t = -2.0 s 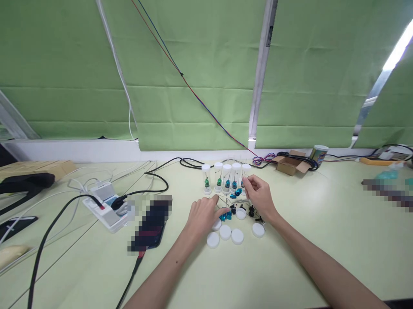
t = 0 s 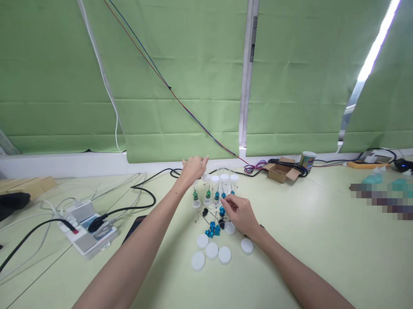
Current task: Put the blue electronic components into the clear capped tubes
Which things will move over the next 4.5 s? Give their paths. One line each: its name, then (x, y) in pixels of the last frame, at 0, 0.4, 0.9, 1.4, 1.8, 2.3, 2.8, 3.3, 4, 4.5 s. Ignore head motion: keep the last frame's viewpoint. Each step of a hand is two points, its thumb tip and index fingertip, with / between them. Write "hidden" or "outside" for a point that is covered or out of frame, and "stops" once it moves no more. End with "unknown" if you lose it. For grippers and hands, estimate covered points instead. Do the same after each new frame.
clear plastic tube: hidden (184, 158) (205, 206) (210, 214) stops
blue electronic components with wire leads: (222, 210) (221, 211) (219, 212) (220, 210) (218, 210) (215, 212) (211, 215) (210, 217) stops
left hand: (209, 157)/(205, 167) (192, 159)/(186, 149) (207, 207)/(210, 193) (205, 219)/(214, 203) (210, 221)/(216, 205) (215, 219)/(217, 203) stops
right hand: (223, 201)/(226, 209) (223, 201)/(225, 209) (222, 203)/(224, 207) (229, 196)/(231, 201) (231, 193)/(233, 199) (227, 195)/(229, 201) (221, 200)/(225, 204) (219, 202)/(223, 206) (218, 204)/(222, 207) (223, 196)/(224, 205)

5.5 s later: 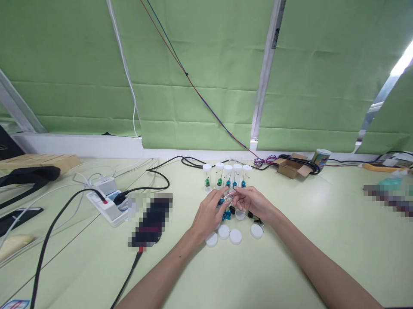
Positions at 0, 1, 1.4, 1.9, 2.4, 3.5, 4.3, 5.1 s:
left hand: (227, 202)/(230, 189) (227, 202)/(230, 191) (226, 203)/(229, 191) (224, 203)/(229, 195) (223, 204)/(231, 197) (223, 204)/(233, 199) stops
right hand: (236, 187)/(230, 196) (234, 192)/(232, 202) (232, 192)/(230, 203) (233, 197)/(231, 204) (237, 203)/(229, 203) (234, 205)/(233, 207) (232, 207)/(236, 208) (229, 204)/(236, 207)

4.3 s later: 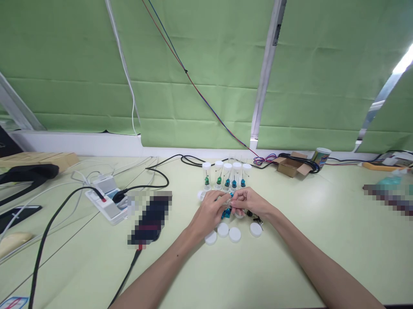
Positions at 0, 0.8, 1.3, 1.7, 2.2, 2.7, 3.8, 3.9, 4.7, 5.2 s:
clear plastic tube: hidden hidden hidden (223, 198) (211, 194) stops
left hand: (225, 205)/(234, 199) (225, 204)/(233, 198) (224, 205)/(232, 197) (225, 204)/(231, 194) (220, 191)/(216, 183) (218, 190)/(214, 182) (218, 195)/(217, 183) stops
right hand: (231, 206)/(235, 206) (229, 203)/(235, 206) (227, 201)/(235, 205) (228, 197)/(233, 203) (239, 183)/(240, 191) (240, 190)/(237, 192) (252, 197)/(249, 199) (253, 197)/(249, 199) (257, 198)/(253, 200) (256, 198)/(253, 200)

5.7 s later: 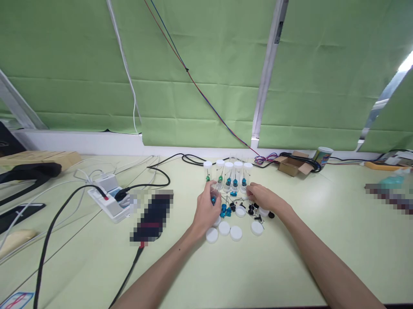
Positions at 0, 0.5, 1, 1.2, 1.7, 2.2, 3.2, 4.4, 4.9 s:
left hand: (220, 194)/(219, 184) (220, 195)/(219, 184) (220, 195)/(219, 184) (220, 195)/(219, 184) (220, 195)/(219, 184) (220, 195)/(219, 184) (219, 197)/(220, 184) (224, 196)/(227, 188) (223, 195)/(226, 187)
right hand: (256, 197)/(252, 199) (255, 197)/(252, 199) (254, 198)/(251, 200) (254, 198)/(252, 199) (254, 198)/(252, 200) (256, 197)/(253, 200) (247, 191)/(247, 195) (234, 190)/(230, 182) (231, 193)/(225, 190)

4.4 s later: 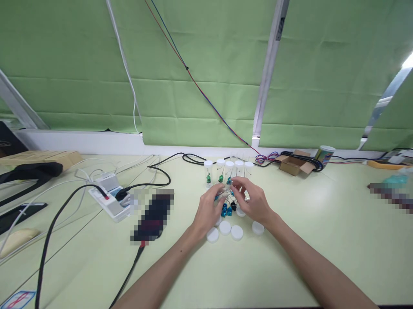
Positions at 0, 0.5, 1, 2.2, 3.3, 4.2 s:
clear plastic tube: (221, 192) (220, 193) (220, 193) (206, 187) (213, 191) (221, 193)
blue electronic components with wire leads: (217, 197) (216, 196) (216, 196) (207, 193) (211, 196) (219, 197)
left hand: (225, 196)/(228, 187) (223, 195)/(227, 187) (223, 194)/(226, 186) (216, 184)/(210, 180) (219, 192)/(217, 179) (223, 197)/(226, 182)
right hand: (235, 189)/(231, 182) (232, 193)/(226, 189) (234, 193)/(226, 191) (246, 183)/(252, 191) (258, 213)/(270, 208) (254, 213)/(267, 212)

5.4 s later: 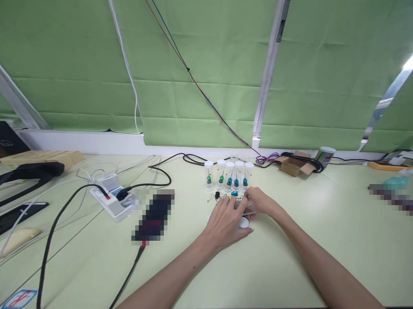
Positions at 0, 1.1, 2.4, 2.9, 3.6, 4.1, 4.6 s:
white round cap: hidden (237, 184) (235, 184) (237, 185) (242, 182) (244, 185) (245, 188)
left hand: (249, 229)/(248, 201) (233, 199)/(231, 182) (227, 198)/(229, 186) (229, 200)/(230, 187) (231, 198)/(229, 188) (233, 202)/(231, 192) (233, 204)/(231, 192)
right hand: (248, 210)/(247, 206) (236, 187)/(239, 187) (236, 187)/(232, 181) (235, 187)/(232, 185) (239, 183)/(236, 182) (237, 186)/(237, 188) (233, 189)/(237, 191)

